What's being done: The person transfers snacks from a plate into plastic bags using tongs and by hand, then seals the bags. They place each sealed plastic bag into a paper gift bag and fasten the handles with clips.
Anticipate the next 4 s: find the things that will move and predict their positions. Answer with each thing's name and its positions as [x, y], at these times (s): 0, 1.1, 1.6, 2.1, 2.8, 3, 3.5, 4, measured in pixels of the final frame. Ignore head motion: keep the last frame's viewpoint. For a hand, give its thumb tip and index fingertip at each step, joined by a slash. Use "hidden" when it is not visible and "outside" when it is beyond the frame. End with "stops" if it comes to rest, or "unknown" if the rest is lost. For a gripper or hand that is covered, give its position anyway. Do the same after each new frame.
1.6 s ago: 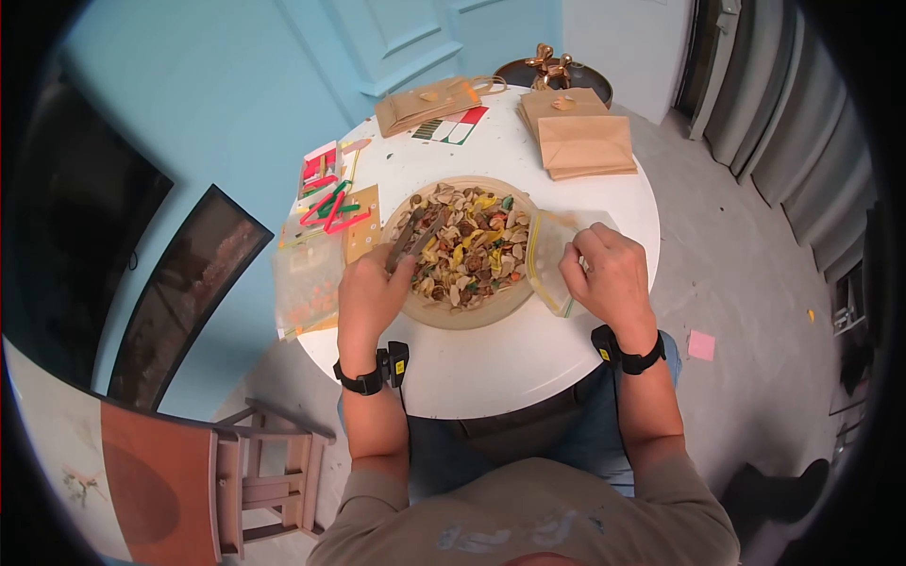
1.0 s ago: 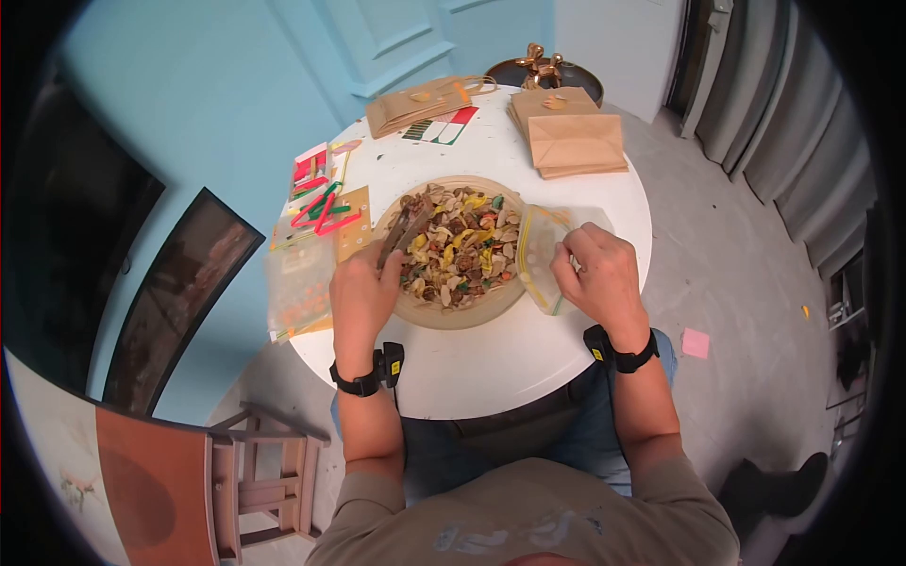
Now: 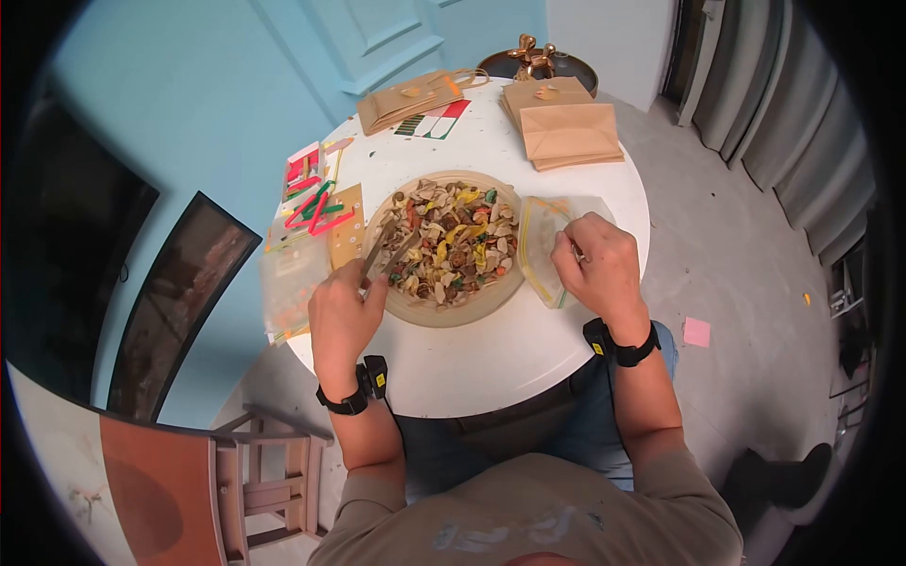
metal tongs: [385, 252] [390, 250] [508, 281] [417, 254] [418, 272] [425, 272] [431, 268] [472, 283]
left hand: [381, 278]/[367, 269] [381, 277]/[371, 267] [497, 304]/[489, 280] [426, 268]/[415, 258] [419, 290]/[406, 276] [422, 299]/[411, 286] [419, 299]/[410, 290] [467, 312]/[455, 287]

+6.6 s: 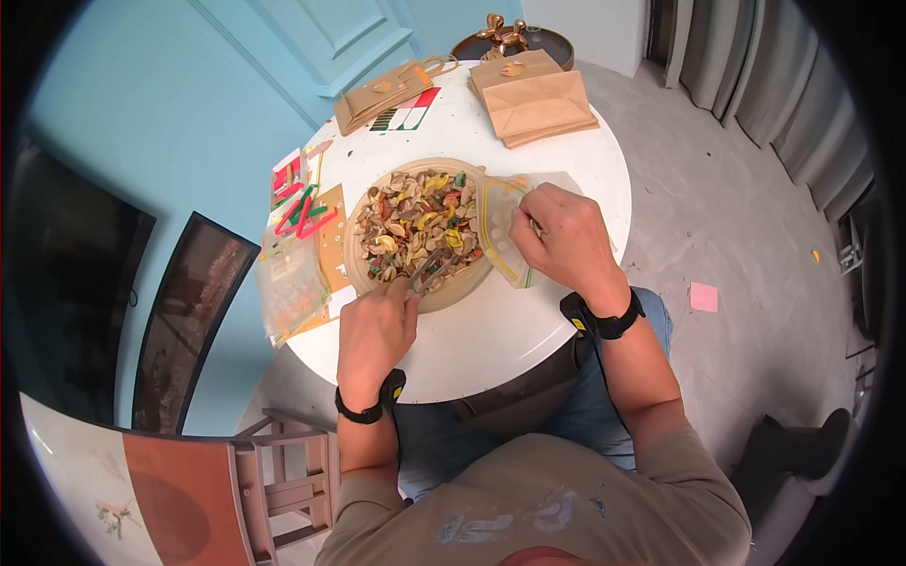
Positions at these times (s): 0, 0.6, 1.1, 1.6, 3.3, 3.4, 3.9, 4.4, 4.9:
metal tongs: [428, 272] [473, 272] [406, 223] [406, 223] [364, 220] [370, 220] [357, 222] [481, 268] [364, 219]
left hand: [414, 300]/[404, 293] [470, 287]/[457, 265] [410, 245]/[394, 239] [403, 244]/[391, 246] [361, 240]/[353, 243] [365, 238]/[357, 244] [354, 241]/[347, 246] [471, 295]/[462, 276] [364, 238]/[353, 234]

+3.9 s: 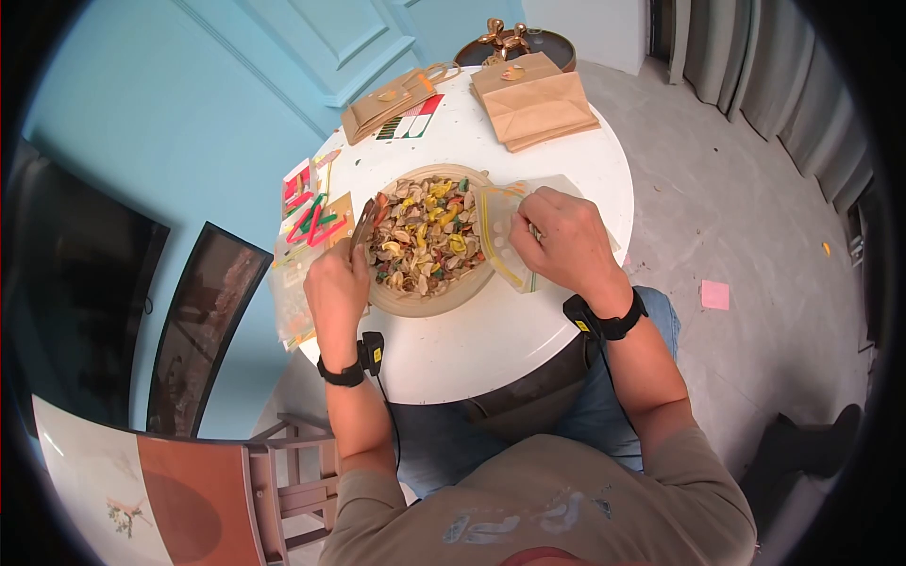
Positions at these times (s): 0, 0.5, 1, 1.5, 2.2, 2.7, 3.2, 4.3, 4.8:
metal tongs: [362, 229] [480, 271] [369, 226] [371, 228] [423, 262] [477, 286] [426, 238] [438, 260] [470, 287]
left hand: [360, 247]/[353, 252] [470, 296]/[462, 279] [370, 244]/[359, 241] [366, 243]/[359, 250] [408, 288]/[396, 281] [477, 311]/[468, 285] [421, 262]/[407, 252] [426, 284]/[416, 272] [469, 310]/[457, 283]

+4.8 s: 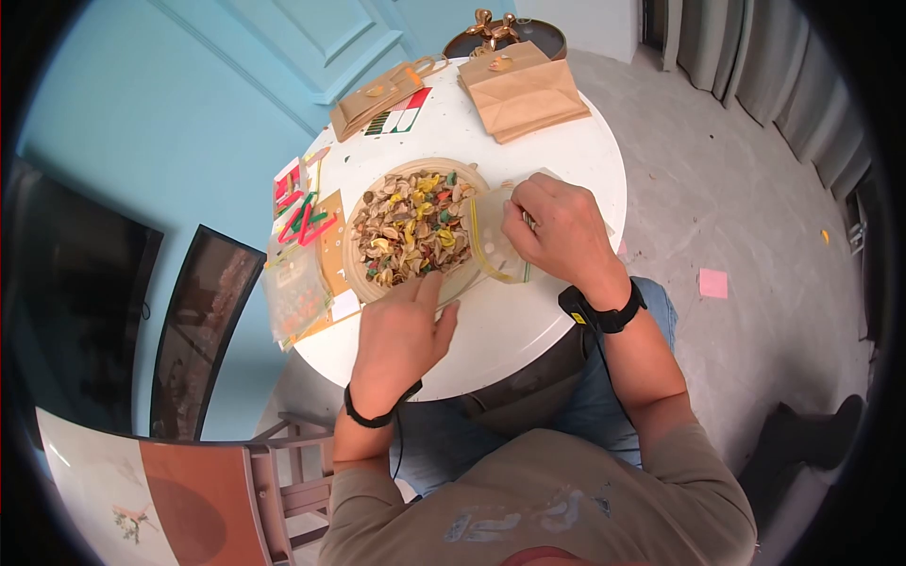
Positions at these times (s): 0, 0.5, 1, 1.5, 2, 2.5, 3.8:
metal tongs: [456, 283] [417, 267] [409, 259] [411, 258] [456, 277] [379, 297] [395, 296]
clear zip bag with yellow seal: [500, 226] [503, 231] [502, 230] [499, 229] [495, 229] [499, 234] [487, 239]
left hand: [456, 306]/[443, 279] [433, 291]/[416, 280] [424, 279]/[411, 284] [404, 282]/[394, 277] [459, 297]/[447, 273] [384, 321]/[367, 309] [391, 310]/[377, 299]

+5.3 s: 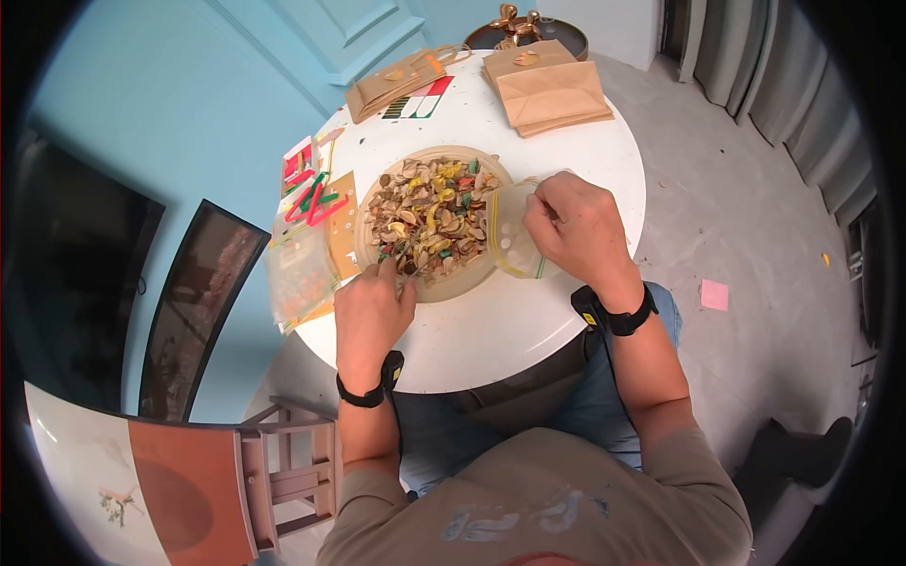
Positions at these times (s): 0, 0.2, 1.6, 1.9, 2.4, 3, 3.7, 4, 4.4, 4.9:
metal tongs: [401, 262] [405, 257] [432, 265] [418, 250] [425, 250] [421, 253] [436, 265] [436, 251] [435, 246] [428, 237]
left hand: [409, 281]/[392, 270] [409, 279]/[393, 274] [436, 296]/[420, 270] [430, 277]/[414, 269] [432, 271]/[418, 271] [410, 285]/[403, 267] [443, 289]/[426, 270] [447, 271]/[430, 264] [443, 265]/[429, 265] [419, 268]/[408, 263]
right hand: [534, 202]/[545, 207] [534, 202]/[544, 208] [539, 202]/[552, 207] [541, 202]/[551, 207] [537, 202]/[549, 208] [536, 202]/[549, 210] [556, 190]/[564, 195] [557, 192]/[566, 197] [556, 192]/[564, 197] [549, 193]/[559, 200]

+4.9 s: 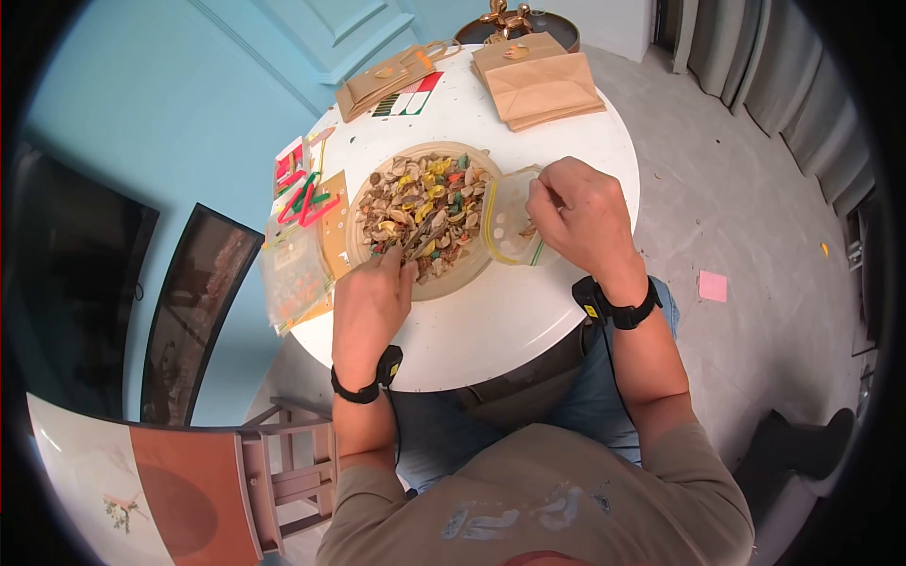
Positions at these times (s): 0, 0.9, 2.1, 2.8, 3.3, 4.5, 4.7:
metal tongs: [418, 235] [430, 247] [424, 233] [427, 261] hidden [425, 220] [432, 223]
left hand: [409, 266]/[398, 262] [436, 269]/[420, 251] [414, 263]/[404, 248] [442, 281]/[425, 258] [450, 235]/[432, 231] [416, 243]/[406, 244] [415, 253]/[406, 244]
right hand: [538, 188]/[548, 194] [566, 174]/[576, 181] [544, 184]/[552, 190] [560, 180]/[567, 184] [567, 174]/[575, 181] [558, 179]/[566, 185] [551, 181]/[560, 188]

